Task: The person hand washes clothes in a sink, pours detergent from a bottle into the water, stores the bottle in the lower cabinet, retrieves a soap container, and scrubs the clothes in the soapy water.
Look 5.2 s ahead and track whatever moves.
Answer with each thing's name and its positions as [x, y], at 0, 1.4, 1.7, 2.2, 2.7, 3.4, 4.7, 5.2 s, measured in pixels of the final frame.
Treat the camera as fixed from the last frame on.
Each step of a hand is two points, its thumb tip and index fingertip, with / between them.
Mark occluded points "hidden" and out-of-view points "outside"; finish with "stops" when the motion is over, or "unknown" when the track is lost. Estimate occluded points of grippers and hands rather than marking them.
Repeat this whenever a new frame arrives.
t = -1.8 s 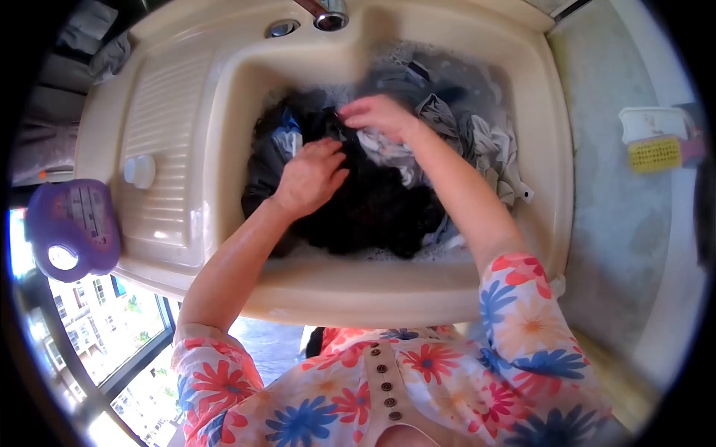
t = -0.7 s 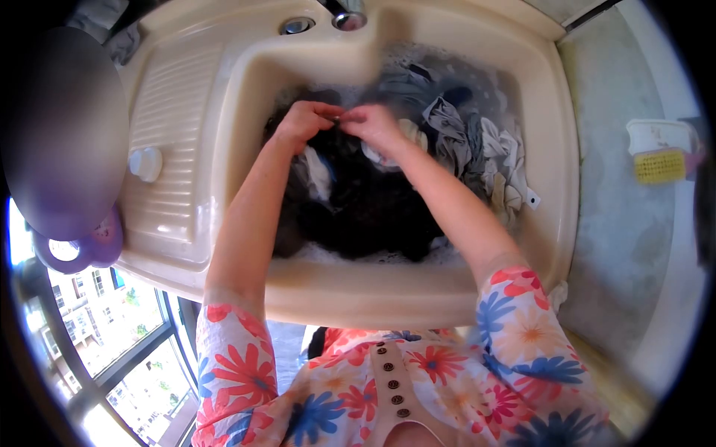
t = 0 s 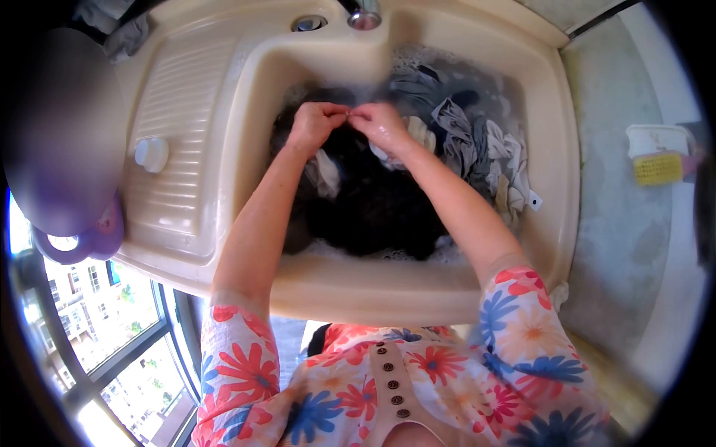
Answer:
cream white garment: [412, 136] [408, 143] [407, 141] [412, 138] [417, 138] [402, 147] [427, 155] [438, 159]
grey garment: [459, 134] [459, 134] [459, 134] [459, 134] [459, 134] [459, 134] [460, 173] hidden
left hand: [344, 117]/[345, 111] [389, 141]/[390, 130] [398, 145]/[399, 134] [400, 142]/[400, 138] [405, 147]/[406, 138] [391, 144]/[394, 135] [428, 150]/[423, 132] [418, 228]/[429, 169]
right hand: [349, 119]/[350, 117] [420, 139]/[416, 144] [416, 143]/[410, 146] [408, 150]/[410, 150] [416, 136]/[418, 138] [407, 120]/[409, 130] [434, 147]/[438, 131] [457, 188]/[459, 171]

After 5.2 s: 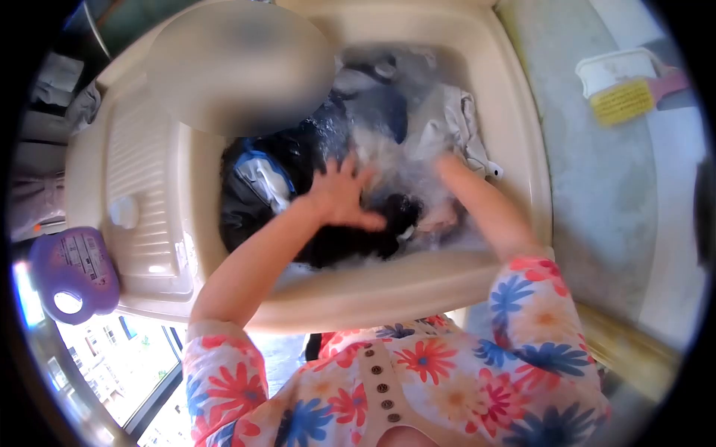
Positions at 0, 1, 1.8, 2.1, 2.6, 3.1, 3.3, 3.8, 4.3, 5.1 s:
black garment: [352, 237] [297, 229] [336, 232] stops
cream white garment: [378, 154] [328, 134] [373, 112] [353, 134] [309, 112] [324, 112] [312, 117] [313, 109] [268, 120] [268, 120]
blue garment: hidden [372, 170] [373, 150] [362, 186] [332, 162] [348, 145] [334, 151] [333, 150] [343, 140] [327, 153]
peach garment: [439, 218] [444, 185] [438, 170] [436, 166] [436, 166] [429, 165] [405, 156] [407, 201] stops
left hand: [373, 227]/[373, 165] [269, 204]/[265, 174] [346, 139]/[334, 129] [339, 186]/[322, 153] [304, 208]/[270, 145] [300, 146]/[288, 137] [286, 142]/[279, 140] [303, 172]/[300, 154] [250, 173]/[250, 136] [283, 211]/[268, 154]
right hand: [413, 176]/[414, 158] [474, 137]/[477, 118] [408, 187]/[410, 181] [396, 169]/[395, 165] [424, 175]/[429, 146] [413, 141]/[425, 134] [404, 170]/[413, 152] [368, 166]/[358, 131] [422, 103]/[419, 80] [370, 158]/[363, 115]

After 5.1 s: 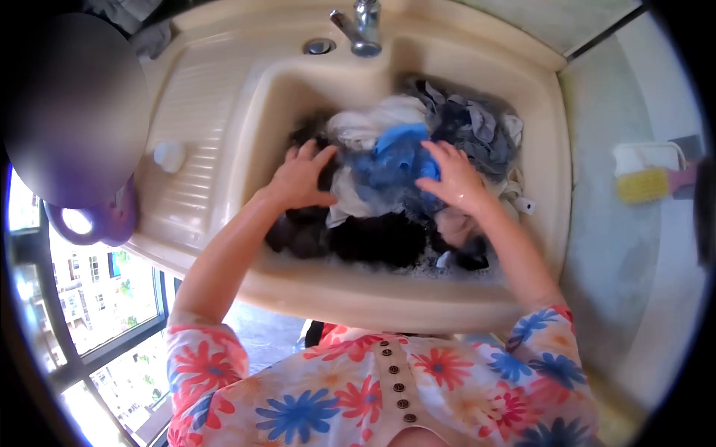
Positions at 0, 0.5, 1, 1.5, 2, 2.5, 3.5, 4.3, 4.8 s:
cream white garment: [375, 121] [375, 123] [397, 112] stops
blue garment: [392, 165] [373, 164] [481, 221] stops
dark grey and white garment: hidden hidden hidden hidden [411, 174] [407, 177] [406, 189] [403, 181] [371, 176]
left hand: [330, 204]/[331, 149] [339, 182]/[329, 176] [387, 225]/[402, 186] [349, 183]/[341, 162] [396, 170]/[404, 133] [372, 202]/[376, 157] [368, 214]/[371, 196] [346, 174]/[345, 134] [189, 170]/[185, 137]
right hand: [423, 181]/[427, 142] [388, 177]/[390, 172] [423, 209]/[422, 171] [394, 190]/[394, 165] [419, 188]/[420, 174] [421, 187]/[419, 157] [419, 178]/[420, 157] [477, 152]/[490, 128] [460, 169]/[451, 155]

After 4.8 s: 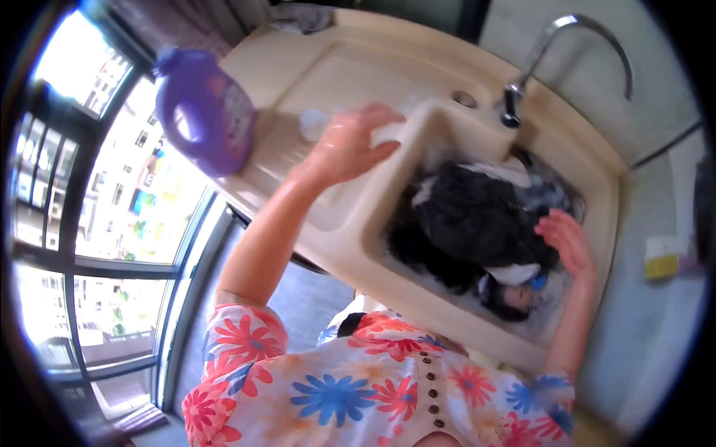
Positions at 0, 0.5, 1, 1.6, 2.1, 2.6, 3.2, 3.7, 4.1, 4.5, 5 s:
purple detergent bottle: [206, 112] [204, 111] [211, 145] [407, 164] [415, 170] [416, 167] [339, 126] [238, 129] stops
dark grey and white garment: [475, 218] [475, 218] [475, 218] [475, 218] [475, 218] [475, 218] [475, 218] [475, 218] [475, 218] [475, 218] [502, 213]
left hand: [393, 146]/[400, 120] [187, 124]/[183, 122] [162, 134]/[162, 119] [454, 168]/[458, 116] [465, 173]/[478, 133] [461, 168]/[477, 128] [289, 118]/[297, 63] [188, 137]/[187, 136] [236, 130]/[211, 108] [536, 298]/[548, 294] [532, 267]/[524, 254]
right hand: [551, 227]/[545, 217] [512, 209]/[510, 203] [542, 191]/[527, 187] [530, 148]/[512, 136] [524, 163]/[508, 152] [519, 163]/[505, 152] [528, 178]/[524, 190] [500, 250]/[497, 256] [549, 260]/[544, 269] [592, 260]/[586, 273] [583, 263]/[576, 277]

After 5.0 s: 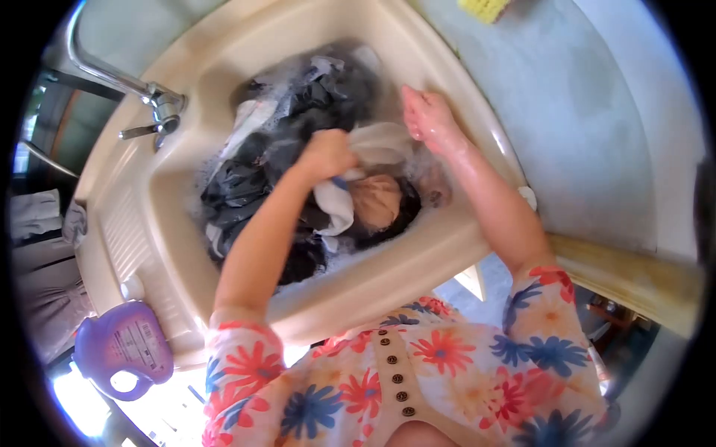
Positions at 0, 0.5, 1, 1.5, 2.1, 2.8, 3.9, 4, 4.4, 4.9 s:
dark grey and white garment: [280, 156] [267, 179] [286, 155] [261, 165] [262, 159] [256, 167] [223, 207] [223, 209] [214, 209] [261, 184]
grey garment: [260, 110] [260, 110] [365, 99] [301, 148] [310, 140] [310, 140] [261, 181] [267, 177] [268, 180] [306, 120]
left hand: [358, 161]/[339, 159] [199, 220]/[189, 207] [278, 207]/[273, 176] [248, 183]/[246, 168] [269, 220]/[260, 193] [276, 245]/[262, 211] [244, 213]/[248, 200] [246, 210]/[250, 199] [267, 251]/[246, 205] [322, 154]/[320, 151]
right hand: [404, 88]/[416, 110] [283, 167]/[285, 167] [374, 82]/[386, 85] [297, 194]/[308, 189] [371, 155]/[379, 158] [334, 80]/[341, 86] [291, 210]/[280, 193] [302, 167]/[298, 148] [304, 203]/[314, 191] [333, 141]/[339, 113]

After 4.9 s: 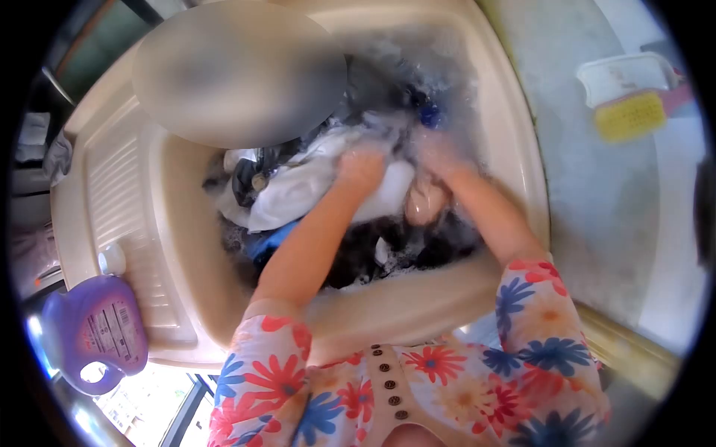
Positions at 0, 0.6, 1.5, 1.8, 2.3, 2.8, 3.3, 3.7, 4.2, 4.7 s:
black garment: [375, 248] [375, 248] [345, 256] [318, 263] [339, 189] [336, 198] [336, 186] [358, 186] [341, 205] [336, 176]
dark grey and white garment: [302, 179] [317, 109] stops
grey garment: [386, 132] [421, 127] [421, 127] hidden hidden hidden hidden hidden hidden hidden
left hand: [376, 167]/[372, 162] [322, 276]/[329, 230] [297, 247]/[304, 219] [224, 225]/[213, 165] [308, 234]/[276, 167] [269, 183]/[263, 181] [282, 214]/[277, 207] [336, 219]/[323, 166] [293, 210]/[280, 168] [259, 218]/[248, 157]
right hand: [406, 163]/[415, 134] [427, 172]/[427, 160] [394, 241]/[386, 219] [442, 198]/[435, 153] [381, 168]/[384, 124] [388, 108]/[393, 86] [396, 124]/[398, 103] [392, 185]/[375, 152] [402, 172]/[399, 153] [404, 117]/[394, 84]

